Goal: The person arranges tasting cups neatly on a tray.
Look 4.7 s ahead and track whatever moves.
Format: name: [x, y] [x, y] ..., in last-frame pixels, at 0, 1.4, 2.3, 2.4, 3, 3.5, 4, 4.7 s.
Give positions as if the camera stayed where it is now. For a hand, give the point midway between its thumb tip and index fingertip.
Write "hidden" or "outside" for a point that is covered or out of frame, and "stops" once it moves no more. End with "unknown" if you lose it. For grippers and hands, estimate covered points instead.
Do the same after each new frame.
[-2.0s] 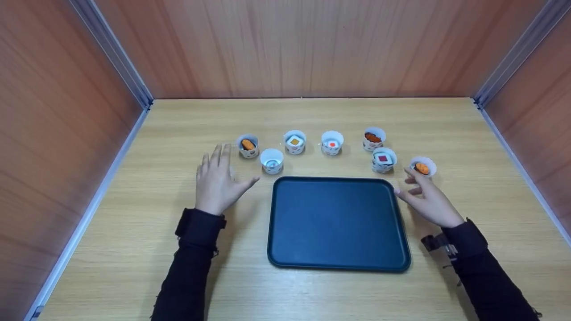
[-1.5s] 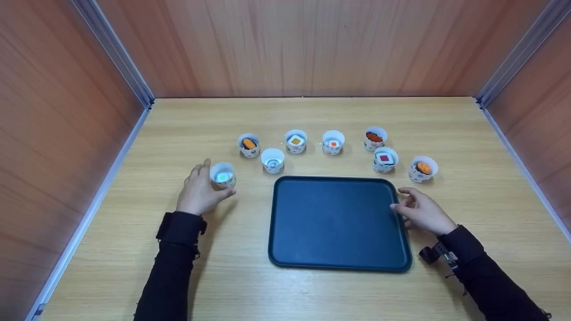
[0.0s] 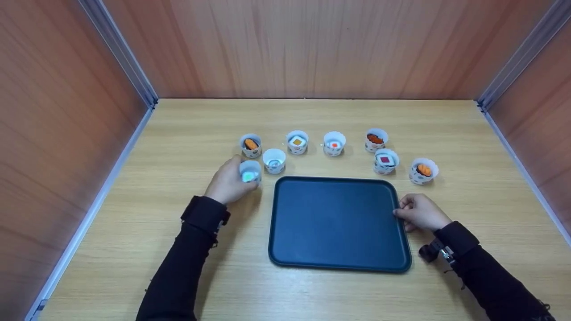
paper cup with green-centered sushi: [251, 174] [295, 188] stops
paper cup with small pale sushi: [275, 161] [275, 161] [275, 160] [276, 160] [275, 161] [280, 157] [314, 165] [328, 186]
left hand: [248, 174] [294, 182] [274, 152] [274, 153] [274, 159] [278, 154] [313, 163] [325, 184]

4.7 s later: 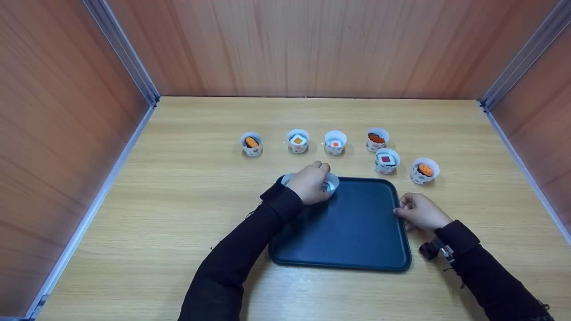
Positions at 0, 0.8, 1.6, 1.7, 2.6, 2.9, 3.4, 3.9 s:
paper cup with orange oblong sushi: [252, 144] [252, 144] [252, 144] [252, 144] [255, 145] [265, 145] [307, 149] [353, 174]
left hand: [326, 183] [326, 169] [263, 139] [260, 141] [255, 144] [264, 145] [308, 148] [355, 173]

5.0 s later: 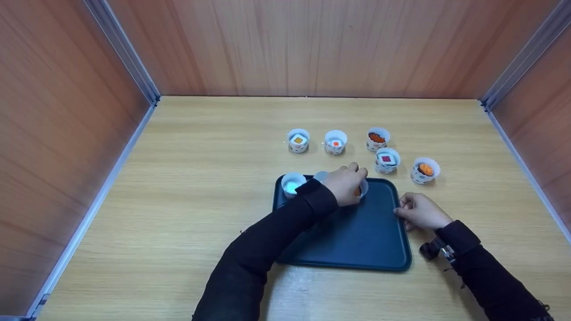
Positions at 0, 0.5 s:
left hand: [359, 188] [353, 171]

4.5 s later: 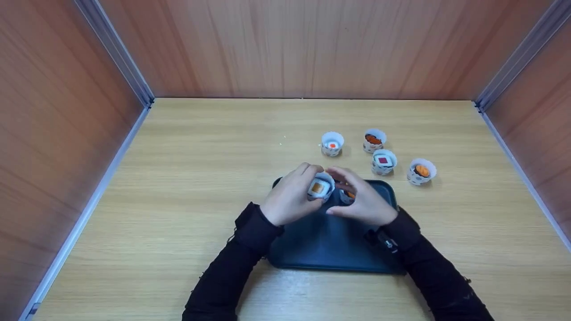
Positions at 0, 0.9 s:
paper cup with yellow-centered square sushi: [319, 187] [348, 183]
left hand: [319, 185] [310, 177]
right hand: [324, 188] [341, 185]

